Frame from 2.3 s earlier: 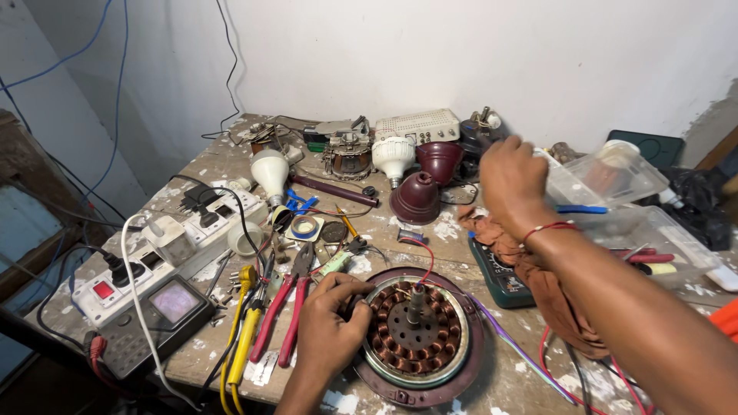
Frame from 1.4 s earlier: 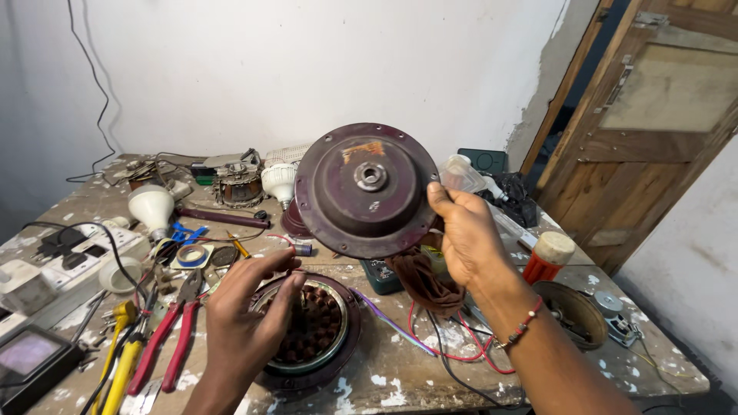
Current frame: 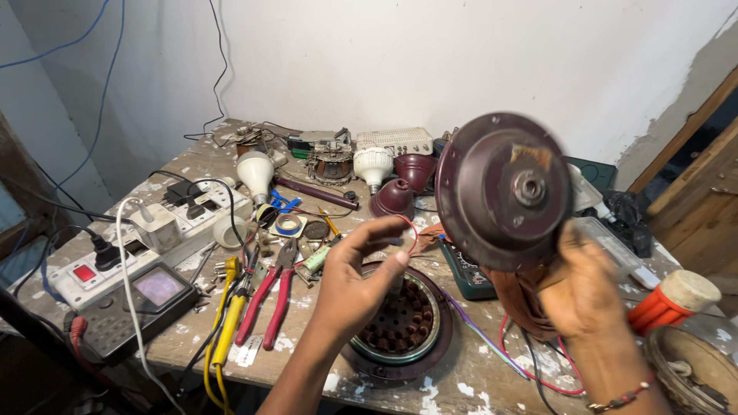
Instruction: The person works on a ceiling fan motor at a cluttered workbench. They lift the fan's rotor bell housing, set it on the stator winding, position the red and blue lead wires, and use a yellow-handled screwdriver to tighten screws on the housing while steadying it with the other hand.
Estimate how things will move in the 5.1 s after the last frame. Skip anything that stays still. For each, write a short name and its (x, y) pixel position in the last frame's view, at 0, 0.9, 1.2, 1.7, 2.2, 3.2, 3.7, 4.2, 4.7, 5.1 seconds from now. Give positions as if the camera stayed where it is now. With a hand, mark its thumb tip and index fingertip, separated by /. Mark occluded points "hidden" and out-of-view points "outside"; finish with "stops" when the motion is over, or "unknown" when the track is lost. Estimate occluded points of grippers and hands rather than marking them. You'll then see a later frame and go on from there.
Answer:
maroon round fan motor housing cover: (507, 193) (298, 194) (305, 211) (327, 219) (276, 215) (295, 220) (310, 225) (320, 230) (337, 243) (318, 254)
red and blue motor lead wires: (412, 231) (412, 231) (412, 231) (408, 247) (408, 260) (396, 235) (404, 239) (349, 231) (347, 241) (377, 256)
left hand: (403, 257)/(402, 226) (258, 220)/(282, 216) (273, 240)/(291, 239) (298, 251)/(314, 254) (259, 249)/(268, 248) (273, 253)/(283, 251) (278, 263)/(288, 253) (287, 269)/(294, 248) (301, 280)/(308, 260) (286, 291)/(267, 265)
right hand: (564, 229)/(547, 220) (350, 234)/(341, 201) (426, 200)/(410, 193) (418, 270)/(414, 251) (398, 268)/(397, 263) (409, 257)/(410, 223) (413, 262)/(405, 236) (362, 238)/(353, 225) (360, 248)/(351, 236) (360, 249)/(356, 239)

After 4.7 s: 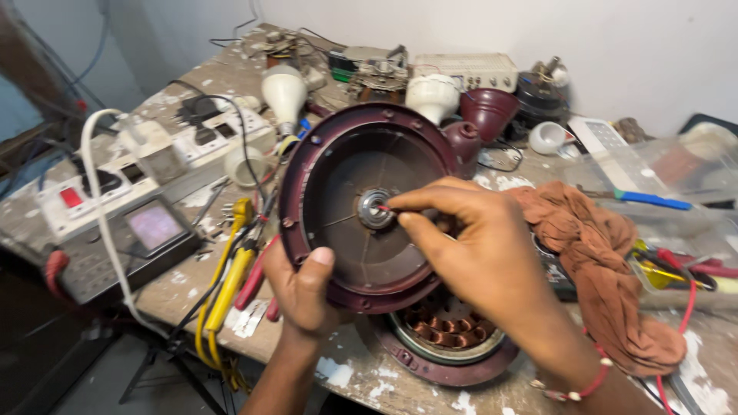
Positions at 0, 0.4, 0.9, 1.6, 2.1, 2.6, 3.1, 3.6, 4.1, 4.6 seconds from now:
maroon round fan motor housing cover: (374, 209) (349, 215) (355, 219) (400, 220) (449, 230) (463, 227) (430, 221) (408, 218) (400, 212) (416, 215)
red and blue motor lead wires: (387, 209) (430, 238) (436, 241) (443, 246) (452, 244) (462, 243) (471, 241) (463, 229) (429, 231) hidden
left hand: (320, 255)/(334, 225) (303, 261)/(284, 221) (321, 284)/(285, 226) (388, 290)/(363, 219) (418, 295)/(400, 220) (441, 303)/(412, 219) (403, 281)/(385, 220) (377, 275)/(364, 220) (363, 273)/(354, 217) (388, 289)/(366, 225)
right hand: (404, 222)/(395, 203) (405, 226)/(401, 211) (406, 234)/(400, 218) (418, 240)/(424, 221) (453, 238)/(463, 206) (449, 233)/(451, 216) (446, 226)/(453, 214) (445, 220)/(455, 213) (432, 235)/(444, 234) (427, 252)/(441, 242)

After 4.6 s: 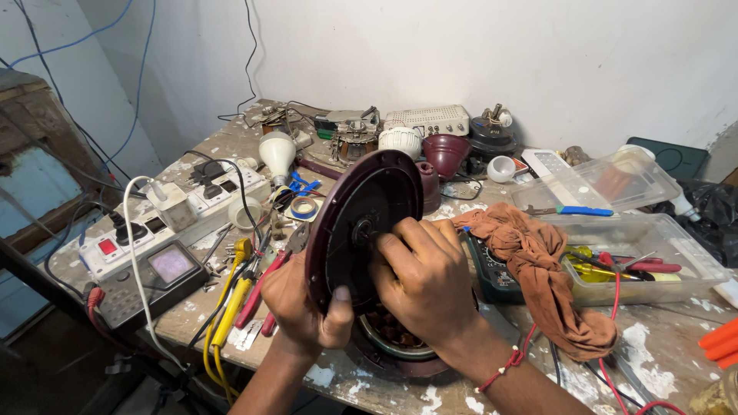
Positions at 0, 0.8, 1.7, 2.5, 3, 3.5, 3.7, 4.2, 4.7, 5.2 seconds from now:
maroon round fan motor housing cover: (364, 231) (373, 239) (407, 247) (431, 287) (419, 286) (412, 296) (411, 300) (413, 304) (406, 310) (408, 309)
left hand: (345, 286)/(329, 242) (358, 291)/(340, 241) (387, 295)/(373, 245) (396, 338)/(401, 280) (400, 285)/(387, 238) (393, 288)/(384, 247) (391, 283)/(386, 250) (361, 268)/(384, 253) (350, 277)/(377, 260) (352, 274)/(367, 245)
right hand: (377, 259)/(384, 249) (383, 254)/(391, 238) (416, 248)/(416, 235) (496, 275)/(475, 265) (488, 285)/(487, 261) (470, 286)/(476, 267) (473, 292)/(475, 274) (465, 308)/(481, 282) (396, 375)/(421, 302) (415, 389)/(421, 347)

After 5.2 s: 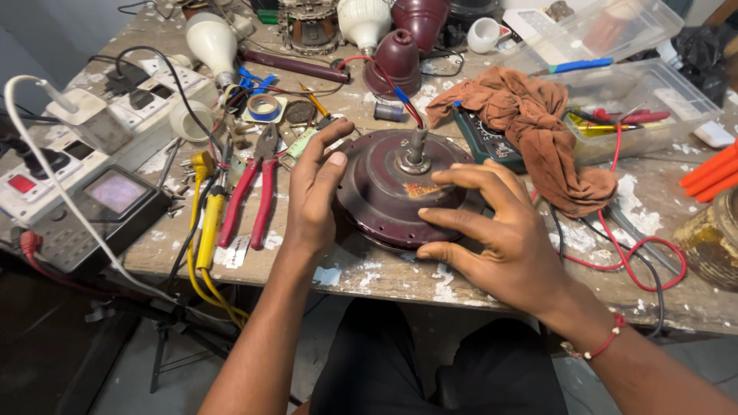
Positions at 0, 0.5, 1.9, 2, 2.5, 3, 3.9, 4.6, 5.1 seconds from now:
left hand: (338, 159)/(348, 126) (337, 150)/(345, 129) (362, 233)/(346, 223) (360, 233)/(345, 220) (373, 252)/(338, 199) (376, 253)/(342, 187) (373, 250)/(335, 183) (375, 251)/(336, 178) (376, 258)/(335, 173)
right hand: (424, 259)/(427, 217) (462, 241)/(467, 214) (494, 214)/(488, 185) (494, 217)/(489, 186) (500, 234)/(482, 206) (471, 248)/(457, 221) (422, 266)/(414, 238) (461, 262)/(449, 237) (446, 247)/(459, 194)

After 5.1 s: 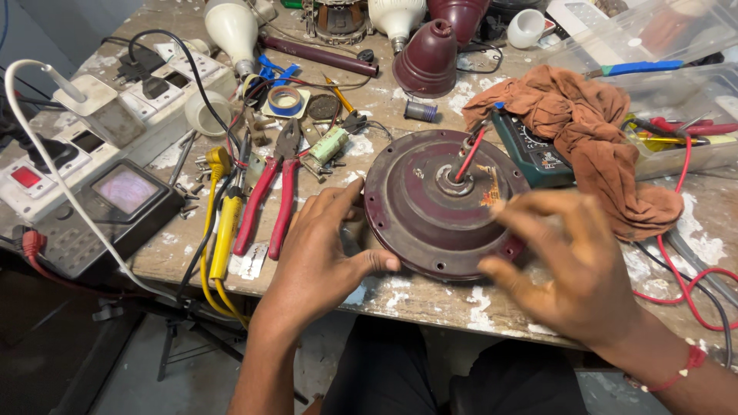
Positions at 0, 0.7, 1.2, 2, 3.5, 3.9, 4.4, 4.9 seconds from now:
left hand: (404, 272)/(362, 176) (421, 272)/(362, 170) (416, 274)/(362, 170) (412, 294)/(358, 182) (398, 236)/(373, 159) (400, 235)/(393, 156) (395, 195)/(388, 163) (403, 112)/(368, 137)
right hand: (483, 266)/(503, 210) (501, 219)/(527, 164) (495, 227)/(525, 165) (490, 257)/(520, 179) (476, 250)/(504, 169) (475, 251)/(499, 157) (489, 222)/(494, 167) (478, 119)/(486, 127)

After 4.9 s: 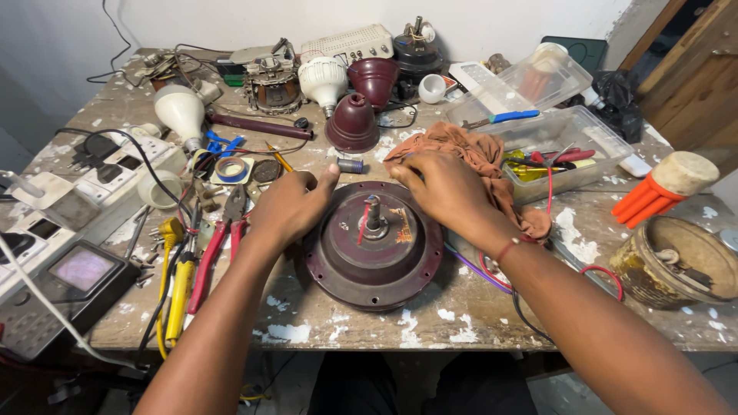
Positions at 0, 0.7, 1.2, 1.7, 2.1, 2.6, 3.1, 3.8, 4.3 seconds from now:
maroon round fan motor housing cover: (374, 241) (377, 247) (377, 243) (382, 251) (387, 259) (388, 260) (387, 261) (383, 262) (377, 258)
left hand: (333, 171)/(310, 192) (347, 174)/(333, 195) (349, 173)/(327, 195) (357, 173)/(329, 204) (356, 182)/(327, 210) (364, 192)/(329, 216) (359, 194)/(328, 216) (354, 201)/(329, 220) (350, 197)/(325, 214)
right hand: (393, 172)/(404, 175) (371, 159)/(399, 184) (373, 157)/(398, 181) (376, 161)/(399, 184) (374, 167)/(398, 189) (372, 164)/(387, 173) (427, 324)/(409, 218) (420, 325)/(408, 223) (413, 314)/(402, 220)

